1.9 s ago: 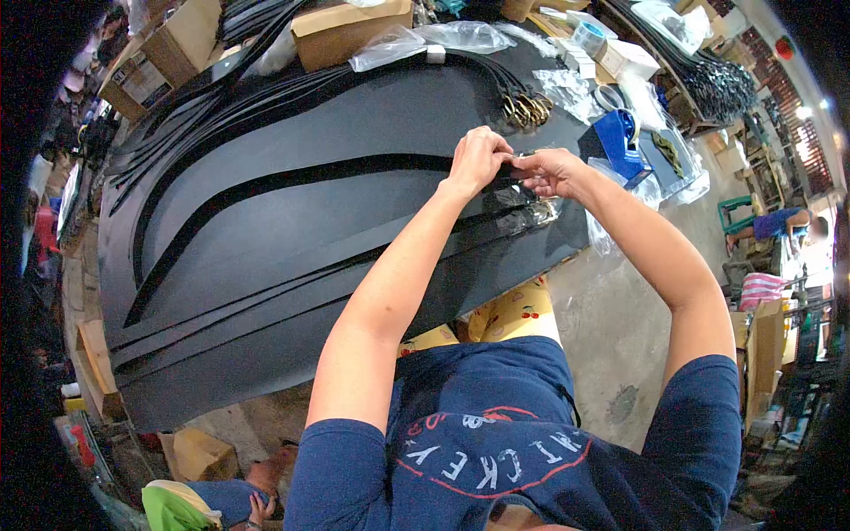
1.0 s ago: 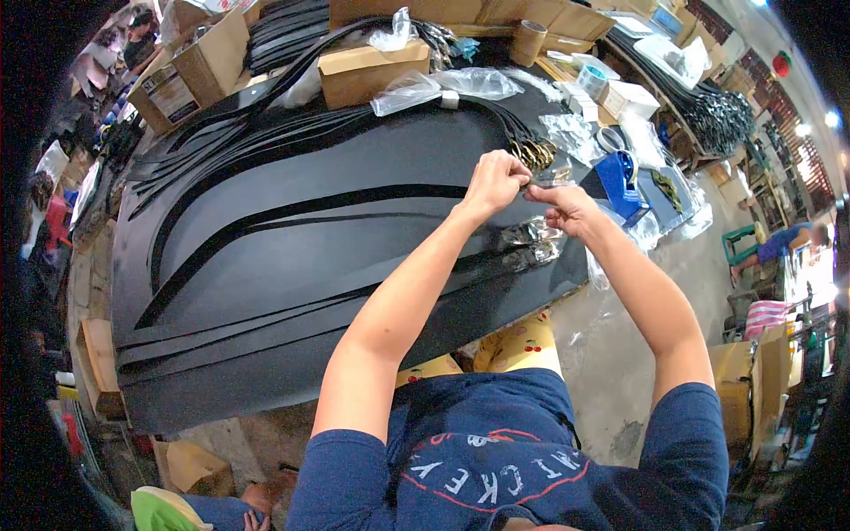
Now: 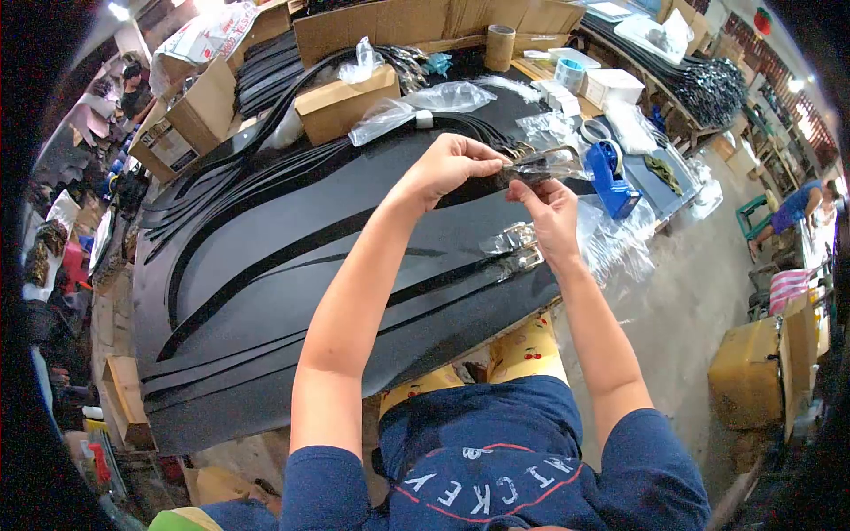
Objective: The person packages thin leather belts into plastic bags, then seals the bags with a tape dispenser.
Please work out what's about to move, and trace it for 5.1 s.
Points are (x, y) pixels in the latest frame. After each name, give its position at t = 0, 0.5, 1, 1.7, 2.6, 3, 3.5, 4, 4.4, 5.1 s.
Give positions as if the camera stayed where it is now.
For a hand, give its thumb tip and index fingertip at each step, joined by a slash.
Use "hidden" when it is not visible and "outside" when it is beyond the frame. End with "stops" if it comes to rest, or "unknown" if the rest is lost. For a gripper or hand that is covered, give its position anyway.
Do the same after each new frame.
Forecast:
black leather belt with plastic-wrapped buckle: (325, 235) (332, 244) (358, 241) (348, 268) (339, 318) (353, 372) (308, 373) (343, 289) (357, 282) (313, 308)
left hand: (504, 168)/(506, 166) (523, 186)/(515, 181) (538, 197)/(533, 192) (526, 275)/(516, 269) (90, 389)/(90, 370) (165, 406)/(162, 398) (165, 398)/(159, 395) (159, 348)/(160, 338) (158, 348)/(155, 336) (184, 345)/(174, 319)
right hand: (513, 185)/(512, 181) (533, 209)/(530, 202) (556, 216)/(536, 169) (569, 270)/(552, 253) (549, 226)/(529, 212) (517, 263)/(470, 250) (530, 231)/(499, 223) (519, 203)/(525, 193) (541, 212)/(510, 188) (556, 199)/(528, 179)

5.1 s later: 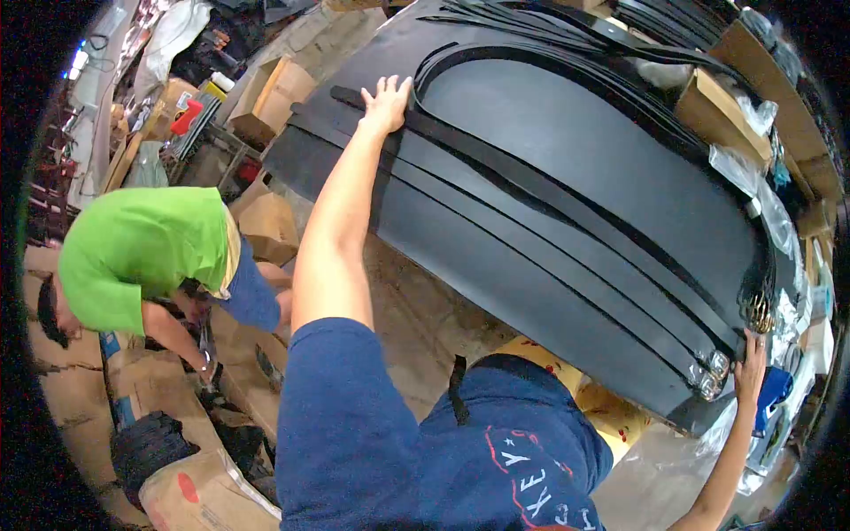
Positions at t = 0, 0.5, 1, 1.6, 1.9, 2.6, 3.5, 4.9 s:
black leather belt with plastic-wrapped buckle: (564, 219) (612, 232) (667, 233) (602, 256) (605, 262) (641, 286) (671, 276) (660, 277)
left hand: (393, 109)/(407, 80) (602, 244)/(616, 201) (554, 159)/(606, 153) (294, 47)/(320, 31) (364, 79)/(393, 59) (707, 345)/(716, 330) (718, 325)/(724, 314) (715, 323)/(727, 300)
right hand: (743, 361)/(750, 328) (739, 359)/(747, 333) (779, 353)/(788, 330) (733, 365)/(737, 339) (699, 355)/(713, 339) (726, 375)/(737, 358) (754, 328)/(750, 322) (750, 330)/(751, 320)

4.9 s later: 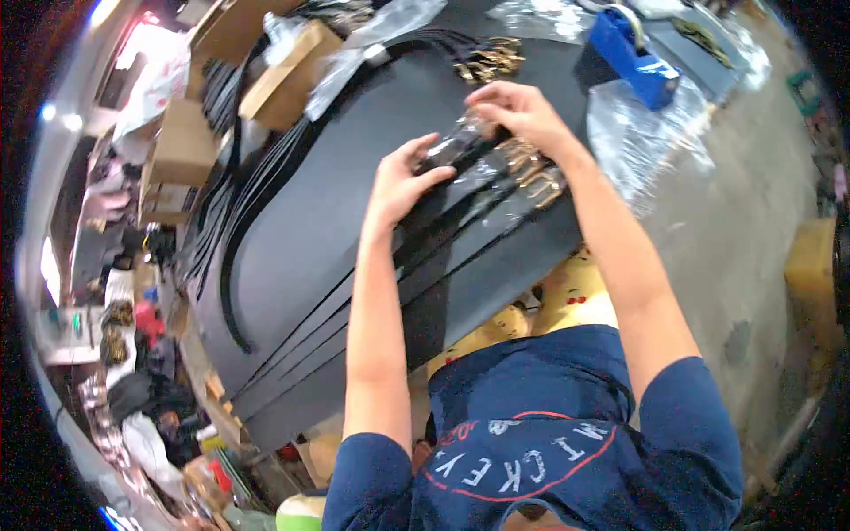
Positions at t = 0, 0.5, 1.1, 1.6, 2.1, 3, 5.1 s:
left hand: (450, 170)/(437, 139) (444, 156)/(443, 149) (448, 161)/(443, 145) (452, 162)/(443, 144) (450, 160)/(441, 144) (457, 146)/(449, 147) (448, 149)/(449, 148)

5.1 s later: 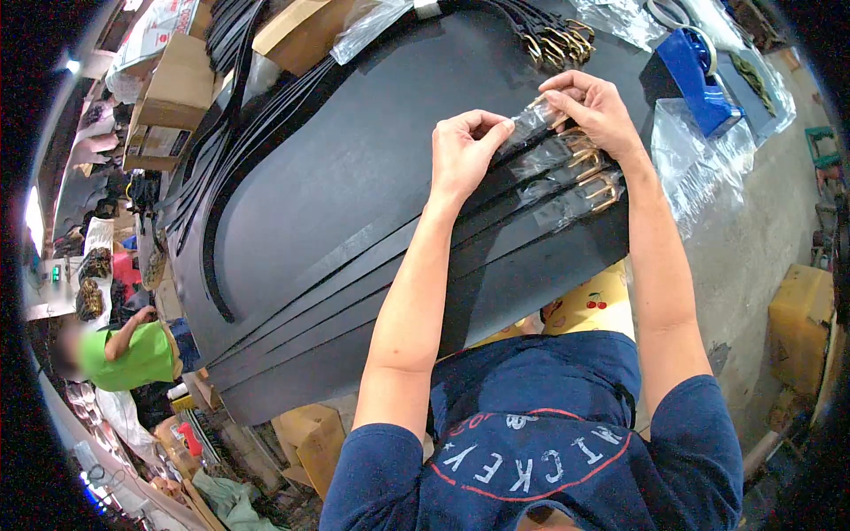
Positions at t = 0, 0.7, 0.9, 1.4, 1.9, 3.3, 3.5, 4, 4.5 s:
black leather belt with plastic-wrapped buckle: (372, 235) (369, 234) (369, 242) (373, 229) (372, 236) (380, 226) (379, 226) (360, 235) (353, 242)
left hand: (508, 126)/(506, 125) (516, 131)/(508, 127) (525, 133)/(510, 115) (523, 140)/(522, 133) (521, 137)/(521, 128) (525, 155)/(524, 127) (519, 149)/(518, 126) (513, 142)/(510, 126) (506, 137)/(501, 120)
right hand: (549, 94)/(541, 91) (548, 94)/(541, 91) (549, 95)/(542, 91) (554, 88)/(546, 89) (545, 111)/(540, 106) (555, 134)/(554, 128) (559, 135)/(559, 137) (542, 129)/(527, 115) (537, 121)/(520, 115)

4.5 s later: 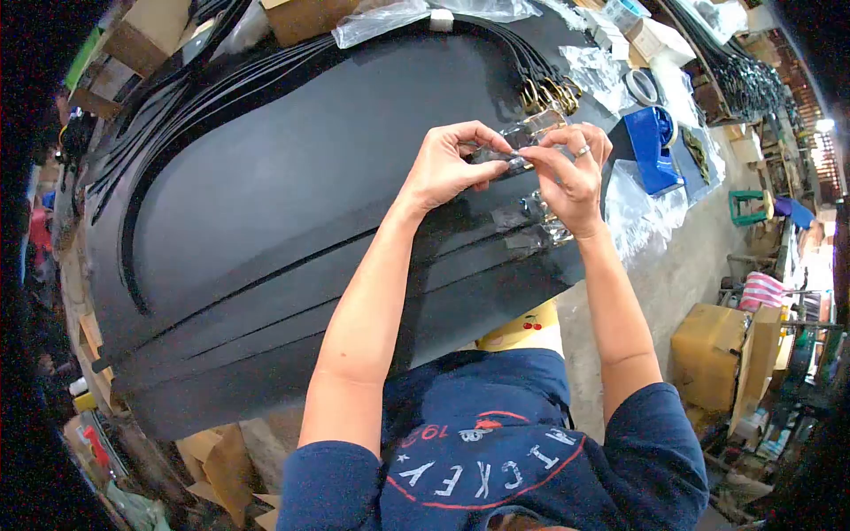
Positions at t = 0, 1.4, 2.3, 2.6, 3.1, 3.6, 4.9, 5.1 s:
black leather belt with plastic-wrapped buckle: (325, 242) (324, 240) (311, 235) (309, 238) (322, 223) (321, 226) (354, 217) (354, 224)
black leather belt with plastic-wrapped buckle: (321, 293) (321, 293) (317, 278) (313, 279) (323, 264) (319, 256) (345, 225) (336, 230)
black leather belt with plastic-wrapped buckle: (316, 323) (316, 323) (316, 323) (316, 323) (316, 323) (314, 326) (341, 235) (327, 241)
left hand: (507, 168)/(505, 152) (497, 172)/(490, 151) (503, 174)/(499, 159) (509, 180)/(503, 161) (516, 192)/(516, 154) (516, 185)/(513, 152) (513, 198)/(514, 159) (481, 198)/(498, 157)
right hand: (537, 161)/(531, 153) (551, 190)/(551, 174) (548, 210)/(536, 190) (548, 198)/(545, 186) (573, 195)/(567, 178) (566, 260)/(565, 231) (523, 214)/(530, 154) (519, 208)/(525, 157)

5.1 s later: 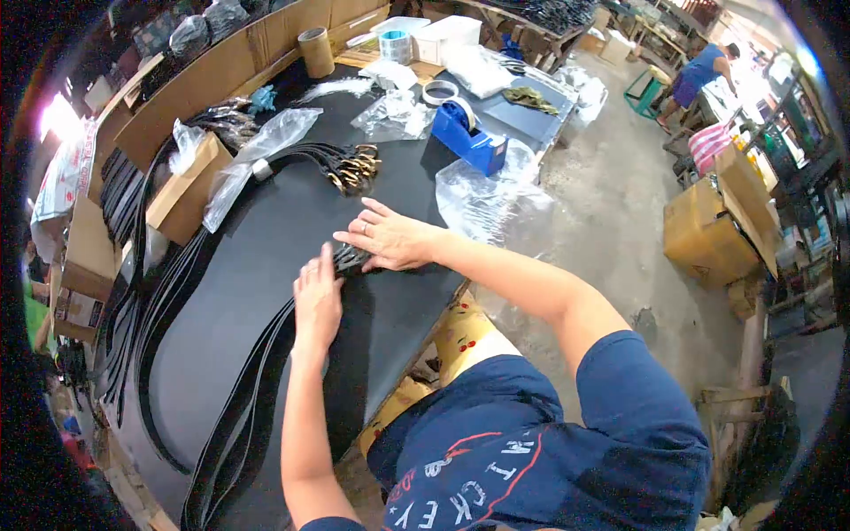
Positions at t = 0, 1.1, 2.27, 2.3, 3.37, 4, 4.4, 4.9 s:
black leather belt with plastic-wrapped buckle: (260, 345) (209, 420) (229, 382) (233, 371) (234, 352) (228, 357) (222, 354) (217, 372)
black leather belt with plastic-wrapped buckle: (266, 356) (226, 405) (225, 405) (228, 394) (240, 357) (236, 359) (233, 356) (226, 372)
black leather belt with plastic-wrapped buckle: (272, 366) (235, 409) (230, 413) (233, 403) (247, 363) (242, 365) (239, 363) (233, 378)
left hand: (335, 282)/(323, 249) (210, 503)/(188, 501) (223, 468)/(192, 464) (231, 450)/(199, 443) (355, 239)/(353, 224) (349, 255)/(365, 237) (340, 259)/(350, 223) (309, 266)/(304, 248)
right hand: (367, 270)/(340, 236) (380, 226)/(374, 200) (379, 229)/(371, 203) (377, 230)/(370, 205) (381, 247)/(377, 223) (385, 287)/(353, 313) (361, 315)/(335, 309) (338, 300)/(307, 260)

